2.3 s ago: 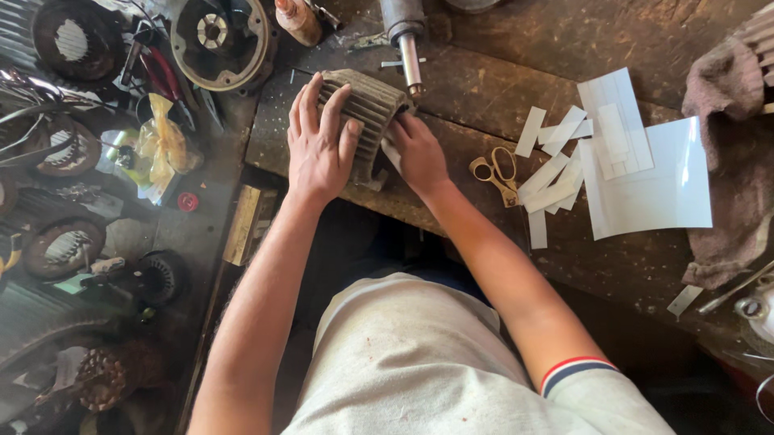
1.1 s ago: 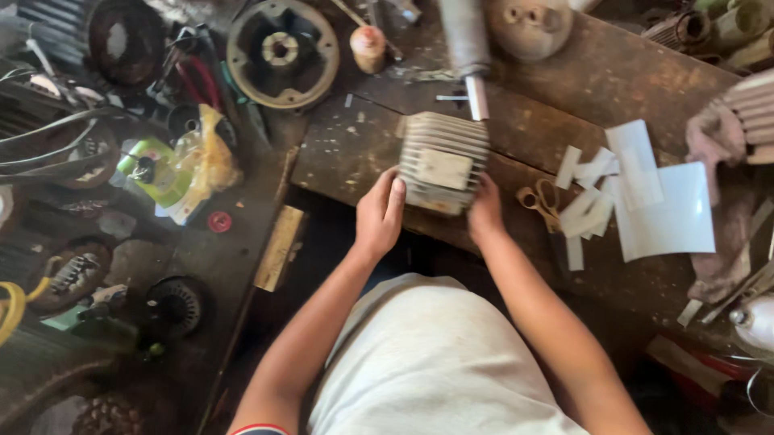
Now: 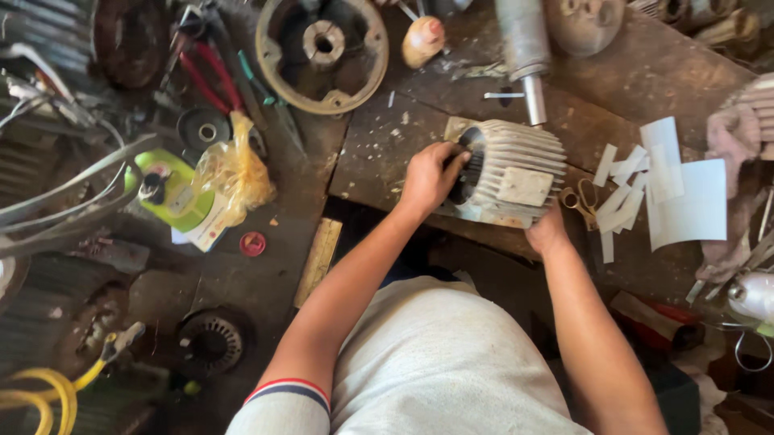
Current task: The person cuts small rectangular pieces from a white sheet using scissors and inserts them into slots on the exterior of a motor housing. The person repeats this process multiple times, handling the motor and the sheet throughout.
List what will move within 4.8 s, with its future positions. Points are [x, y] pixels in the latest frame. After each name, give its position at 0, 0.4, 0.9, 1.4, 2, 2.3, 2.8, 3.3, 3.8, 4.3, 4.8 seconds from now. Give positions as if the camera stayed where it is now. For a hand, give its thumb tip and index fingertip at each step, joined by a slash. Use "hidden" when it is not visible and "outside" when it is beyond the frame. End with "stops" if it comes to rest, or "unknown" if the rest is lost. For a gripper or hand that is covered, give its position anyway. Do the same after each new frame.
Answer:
grey finned motor housing: [510, 173] [504, 170] [552, 178] [518, 156] [487, 140] stops
small white strip: [630, 164] [630, 164] [639, 158] [648, 152] [706, 287] [722, 310] [730, 327] [747, 322] [746, 321] [729, 322] [703, 316]
left hand: [467, 155]/[461, 151] [474, 152]/[466, 146] [496, 204]/[494, 194] [568, 203]/[595, 170] [697, 290]/[712, 279] [719, 299]/[727, 291] [742, 314]/[735, 302] [749, 333]/[761, 324] [742, 328]/[764, 317] [725, 317]/[733, 316] [718, 311]/[705, 295]
right hand: [529, 190]/[523, 177] [562, 191]/[564, 184] [630, 164]/[662, 135] [635, 161]/[658, 138] [711, 286]/[723, 281] [743, 313]/[759, 308] [752, 308]/[759, 304] [736, 319]/[744, 315] [745, 314]/[757, 304] [739, 326]/[748, 321] [720, 304]/[730, 297]

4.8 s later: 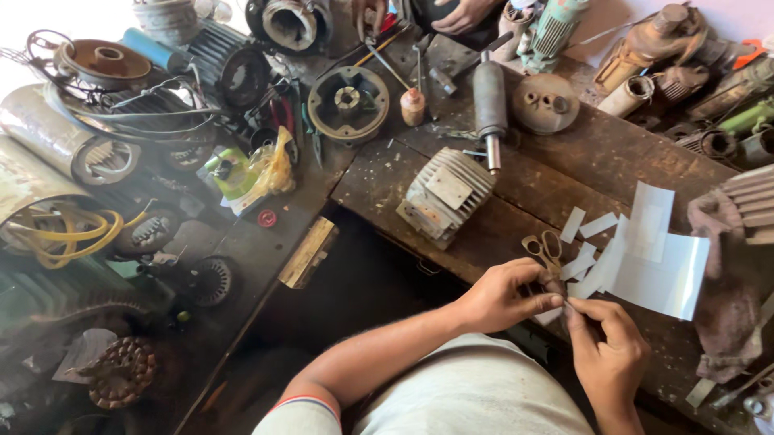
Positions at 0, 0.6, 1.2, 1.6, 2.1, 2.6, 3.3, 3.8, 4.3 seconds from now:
brass-handled scissors: [550, 262] [550, 262] [535, 281] [542, 273] [549, 279] [575, 308] [536, 287] [540, 286] [559, 267]
small white strip: [551, 313] [527, 277] [511, 252] [517, 249] [492, 254] [538, 285] [512, 258] [517, 256] [502, 258]
left hand: [557, 303]/[552, 292] [514, 287]/[518, 280] [508, 283]/[521, 264] [507, 285]/[525, 265] [507, 281]/[527, 271] [540, 273]/[539, 268] [504, 288]/[522, 270] [508, 288]/[526, 272] [520, 285]/[535, 275]
right hand: [571, 307]/[580, 302] [536, 298]/[545, 289] [537, 275]/[541, 271] [534, 269]/[543, 273] [540, 266]/[549, 264] [551, 282]/[552, 279] [541, 277]/[543, 275] [542, 282]/[546, 280] [555, 264]/[571, 262]

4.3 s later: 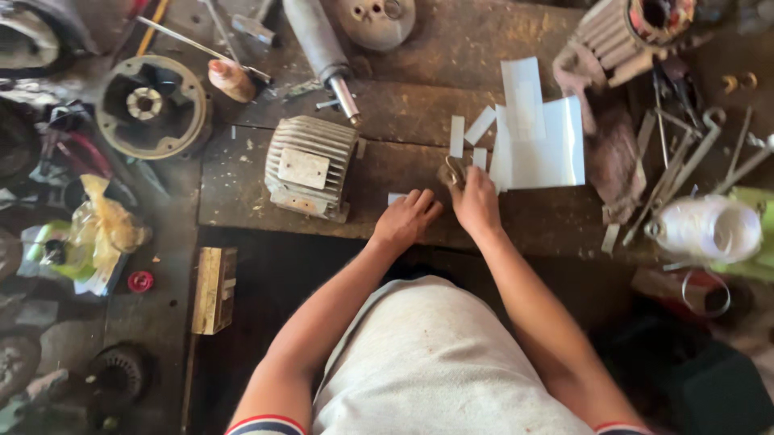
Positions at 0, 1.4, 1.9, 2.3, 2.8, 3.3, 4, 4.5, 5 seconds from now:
grey finned motor housing: [311, 167] [325, 135] [331, 136] [321, 143] [327, 146] [323, 146] [333, 156] stops
brass-handled scissors: [457, 179] [474, 175] stops
small white strip: [398, 198] [350, 165] hidden hidden hidden hidden hidden hidden hidden
small white strip: [457, 135] [457, 135] [457, 135] [457, 135] [457, 135] [457, 135] [457, 135] [473, 136] [473, 215]
left hand: [425, 217]/[435, 201] [324, 137]/[296, 107] [326, 137]/[295, 106] [291, 139]/[282, 137] [296, 141]/[285, 141] [290, 145]/[277, 143] [336, 178]/[317, 166] [431, 209]/[429, 197] [465, 209]/[468, 199]
right hand: [451, 180]/[464, 171] [341, 164]/[341, 159] [348, 173]/[349, 170] [349, 173]/[350, 171] [348, 175]/[353, 166] [395, 152]/[399, 146] [468, 120]/[472, 101] [472, 119]/[479, 104] [487, 213]/[492, 200]

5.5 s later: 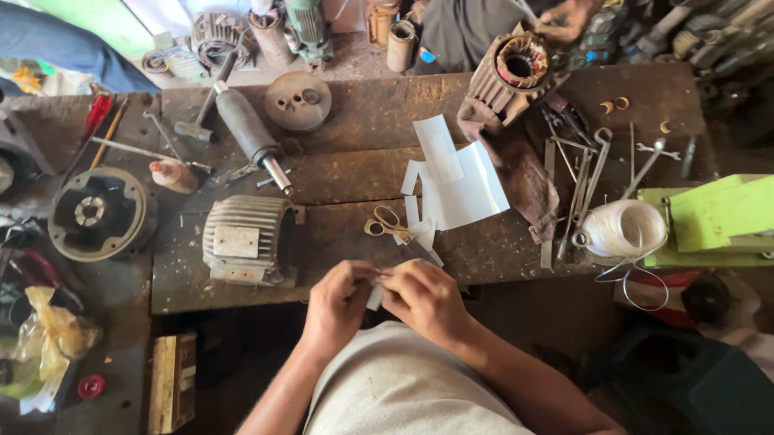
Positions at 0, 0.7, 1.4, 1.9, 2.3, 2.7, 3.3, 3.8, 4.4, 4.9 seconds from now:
brass-handled scissors: [402, 233] [402, 233] [402, 233] [402, 233] [402, 233] [402, 233] [398, 244] [401, 240] [409, 254] [412, 265]
small white strip: [375, 294] [341, 307] [307, 326] [304, 339] [312, 330] [343, 290] [351, 239] [354, 232] [350, 241] [358, 265]
left hand: [368, 279]/[369, 271] [345, 304]/[343, 293] [322, 321]/[321, 305] [330, 319]/[329, 313] [335, 315]/[331, 306] [351, 289]/[350, 275] [368, 270]/[372, 247] [369, 268]/[376, 244] [365, 274]/[374, 259] [366, 257]/[367, 255]
right hand: [383, 283]/[387, 276] [355, 300]/[358, 293] [347, 314]/[349, 304] [353, 315]/[358, 314] [352, 307]/[355, 302] [378, 282]/[381, 277] [390, 248]/[395, 242] [393, 242]/[399, 241] [391, 251]/[392, 262] [379, 258]/[383, 252]

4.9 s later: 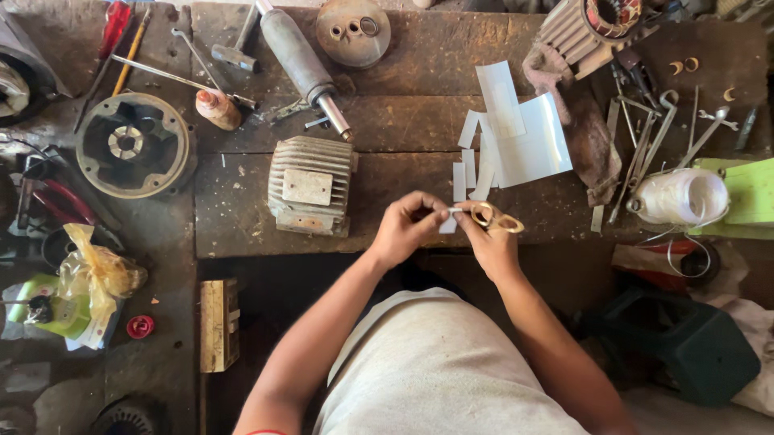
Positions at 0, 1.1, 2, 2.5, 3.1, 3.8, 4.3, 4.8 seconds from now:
grey finned motor housing: [312, 185] [312, 185] [312, 185] [314, 167] [310, 164] [298, 176] stops
brass-handled scissors: [493, 221] [453, 214] [464, 174] stops
small white strip: [449, 221] [420, 196] [412, 201] [352, 181] [341, 189] hidden hidden hidden
left hand: [446, 212]/[443, 211] [428, 229]/[432, 209] [400, 202]/[402, 192] [321, 159]/[289, 127] [318, 159]/[289, 128] [299, 167]/[265, 163] [294, 169]/[264, 169] [294, 171]/[265, 167]
right hand: [457, 213]/[458, 208] [454, 208]/[452, 202] [413, 214]/[413, 189] [345, 186]/[344, 178] [329, 191]/[327, 188] [340, 195]/[338, 194] [335, 197]/[335, 194] [334, 197]/[340, 189]

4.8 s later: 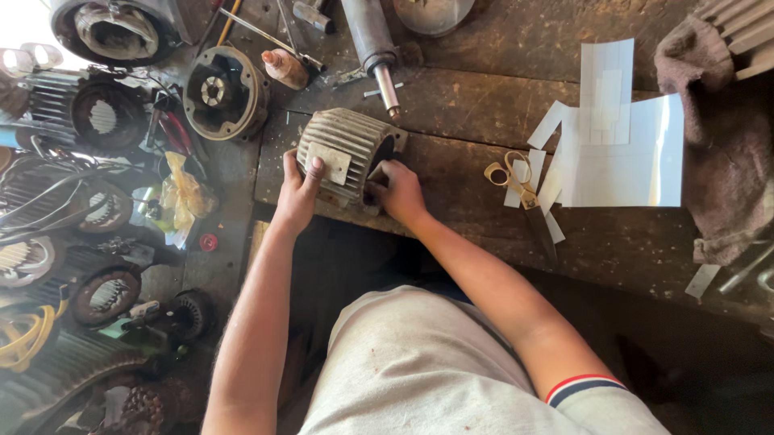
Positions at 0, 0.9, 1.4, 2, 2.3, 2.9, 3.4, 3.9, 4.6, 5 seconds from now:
grey finned motor housing: [345, 158] [344, 156] [346, 160] [357, 166] [358, 166] [320, 211] [334, 225] [350, 199] [358, 192] [364, 198]
small white strip: [547, 124] [547, 124] [547, 124] [547, 124] [547, 124] [536, 126] [533, 128] [531, 125] [468, 220] [425, 303]
left hand: [318, 158]/[306, 147] [320, 156]/[305, 147] [320, 158]/[302, 148] [347, 112]/[327, 129] [335, 109]/[327, 129] [268, 212]/[279, 232] [275, 242]/[295, 236] [291, 225]/[317, 211] [303, 219]/[320, 210] [449, 294]/[450, 270]
right hand: [368, 187]/[377, 180] [371, 197]/[363, 189] [434, 179]/[437, 170] [540, 140]/[563, 105] [542, 138]/[561, 97] [540, 132]/[557, 101] [542, 130]/[558, 100] [543, 127]/[550, 108] [510, 203]/[502, 190] [466, 280]/[469, 272]

